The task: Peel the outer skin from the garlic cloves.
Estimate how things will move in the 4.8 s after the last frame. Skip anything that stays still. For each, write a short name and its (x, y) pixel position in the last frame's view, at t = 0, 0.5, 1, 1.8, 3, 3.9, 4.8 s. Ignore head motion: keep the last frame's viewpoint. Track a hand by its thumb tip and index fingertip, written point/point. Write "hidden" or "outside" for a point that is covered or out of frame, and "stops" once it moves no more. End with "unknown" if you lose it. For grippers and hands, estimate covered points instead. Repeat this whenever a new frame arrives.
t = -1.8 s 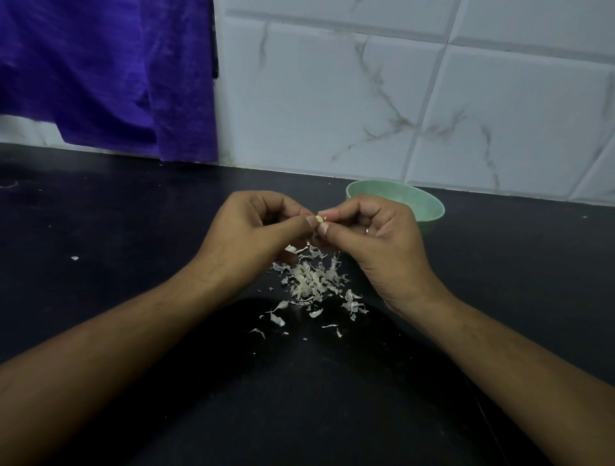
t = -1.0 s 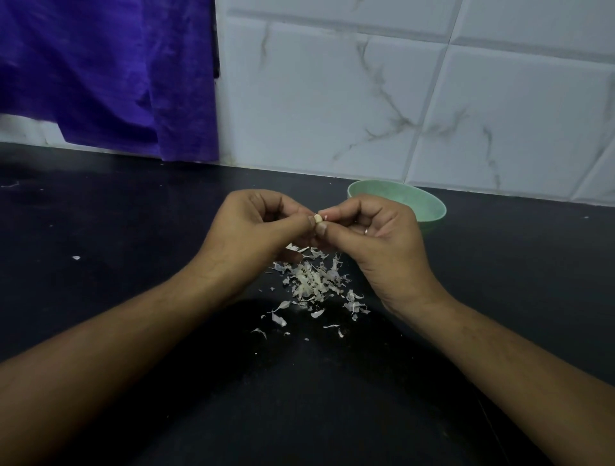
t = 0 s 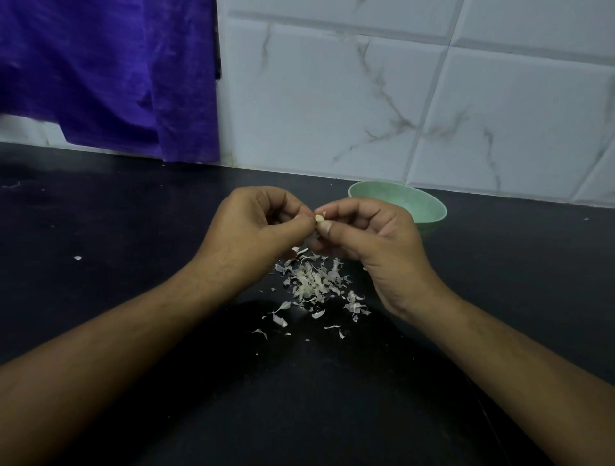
small garlic clove: (319, 218) (321, 222) (321, 219) (321, 221) (313, 228) (330, 219) (336, 221)
left hand: (312, 223)/(313, 226) (320, 215)/(315, 225) (313, 222)/(315, 226) (314, 222)/(313, 228) (316, 230)/(307, 239) (300, 225)/(305, 240) (317, 229)/(312, 228)
right hand: (323, 228)/(319, 218) (324, 228)/(322, 220) (325, 229)/(323, 216) (321, 233)/(316, 223) (319, 232)/(316, 227) (332, 224)/(327, 214) (329, 231)/(332, 221)

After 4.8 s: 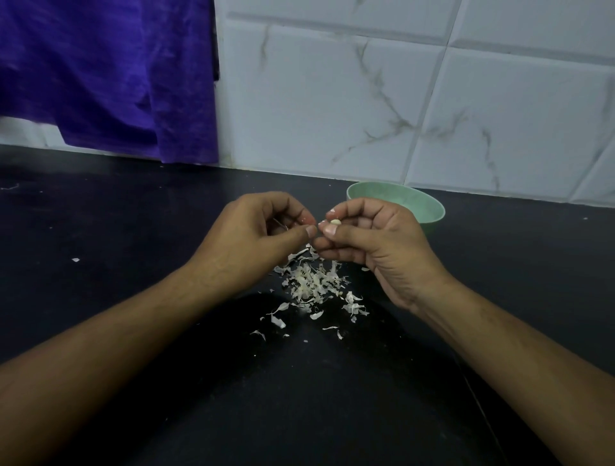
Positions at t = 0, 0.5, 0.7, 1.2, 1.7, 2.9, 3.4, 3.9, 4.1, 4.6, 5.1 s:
small garlic clove: (334, 222) (323, 223) (320, 224) (316, 234) (319, 238) (321, 226) (329, 225) (325, 220) (326, 224) hidden hidden
left hand: (315, 230)/(310, 229) (317, 230)/(310, 229) (313, 230)/(311, 228) (313, 233)/(310, 242) (316, 242)/(317, 247) (291, 223)/(294, 236) (307, 236)/(287, 240) (327, 224)/(317, 234) (332, 237)/(319, 239) (307, 218)/(300, 236) (310, 221)/(319, 227)
right hand: (327, 232)/(330, 222) (326, 231)/(315, 219) (325, 232)/(325, 226) (323, 236)/(320, 229) (325, 240)/(323, 234) (326, 230)/(322, 226) (326, 235)/(326, 223) (322, 232)/(324, 226) (321, 234)/(324, 230) (324, 226)/(320, 229) (323, 240)/(321, 234)

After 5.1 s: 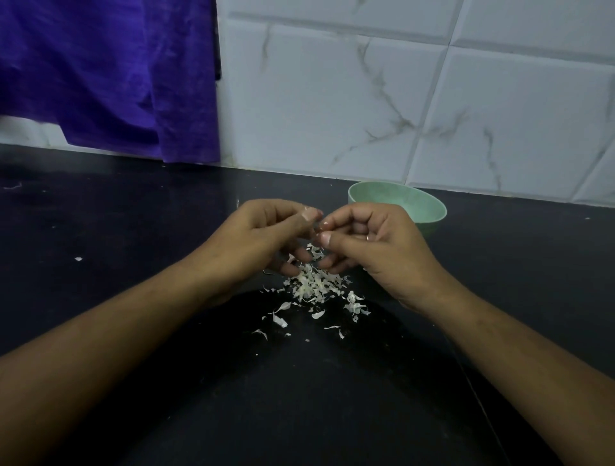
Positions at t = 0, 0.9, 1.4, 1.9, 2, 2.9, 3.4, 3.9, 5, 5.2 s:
small garlic clove: hidden hidden hidden hidden hidden (351, 223) (340, 220) (383, 183) hidden hidden
left hand: (312, 220)/(320, 226) (307, 222)/(319, 223) (315, 231)/(302, 243) (307, 221)/(315, 227) (308, 222)/(315, 230) (318, 246)/(332, 186) (312, 221)/(315, 220) (305, 231)/(319, 223) (305, 264)/(303, 242) (301, 264)/(303, 259)
right hand: (325, 239)/(322, 233) (328, 230)/(328, 226) (329, 238)/(333, 230) (329, 229)/(323, 233) (326, 232)/(317, 236) (348, 220)/(318, 211) (335, 233)/(333, 219) (382, 192)/(390, 182) (336, 253)/(340, 240) (327, 281)/(339, 266)

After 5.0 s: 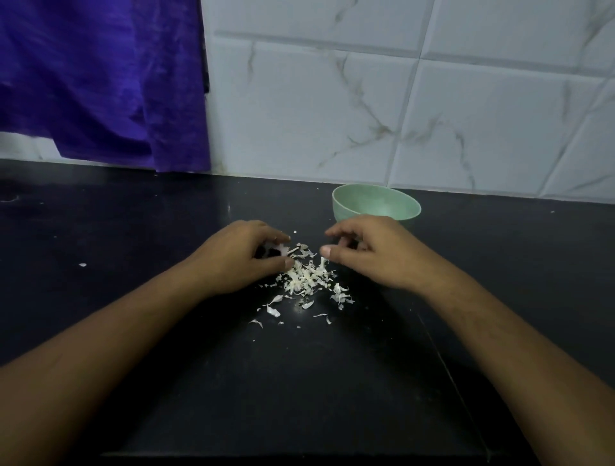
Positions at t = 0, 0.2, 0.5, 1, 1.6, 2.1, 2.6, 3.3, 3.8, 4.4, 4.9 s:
slender garlic clove: hidden hidden hidden hidden hidden hidden (310, 270) (310, 273) (313, 269) (312, 253) (312, 238)
left hand: (295, 261)/(292, 241) (291, 262)/(293, 257) (291, 255)/(296, 252) (291, 238)/(293, 240) (277, 230)/(284, 229) (278, 230)/(284, 232) (280, 232)/(286, 232) (285, 233)/(291, 233) (289, 231)/(296, 232) (299, 238)/(305, 239) (307, 239)/(304, 236)
right hand: (322, 250)/(326, 238) (315, 276)/(326, 263) (319, 268)/(313, 266) (329, 245)/(320, 246) (317, 258)/(310, 262) (327, 273)/(328, 272) (332, 258)/(330, 261) (315, 274)/(311, 272) (313, 271)/(316, 267) (321, 246)/(313, 241) (312, 240)/(319, 230)

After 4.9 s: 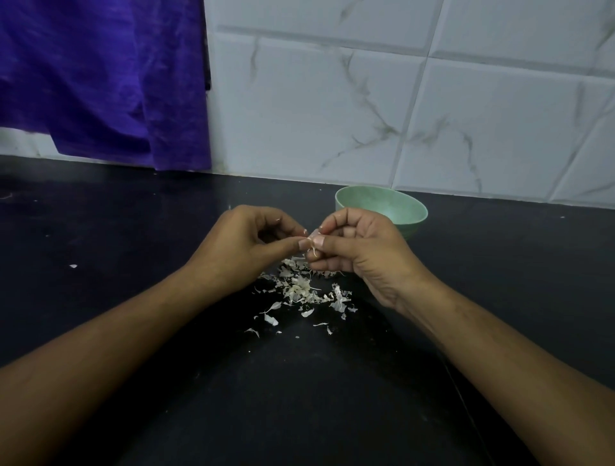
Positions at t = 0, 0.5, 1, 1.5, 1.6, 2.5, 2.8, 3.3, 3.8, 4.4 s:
slender garlic clove: (313, 242) (302, 235) (309, 233) (300, 233) (298, 234) (316, 224) (307, 231) (305, 242) (309, 232) (325, 222)
left hand: (308, 243)/(306, 240) (302, 235)/(294, 230) (303, 237)/(303, 237) (293, 239)/(295, 245) (291, 241)/(295, 243) (306, 226)/(306, 234) (303, 233)/(304, 234) (300, 242)/(298, 254) (300, 237)/(298, 249) (293, 241)/(303, 261)
right hand: (313, 244)/(322, 233) (319, 230)/(322, 244) (314, 237)/(312, 230) (307, 239)/(306, 230) (305, 239)/(304, 230) (322, 224)/(319, 215) (312, 242)/(310, 233) (314, 245)/(309, 244) (314, 239)/(311, 233) (327, 215)/(320, 211)

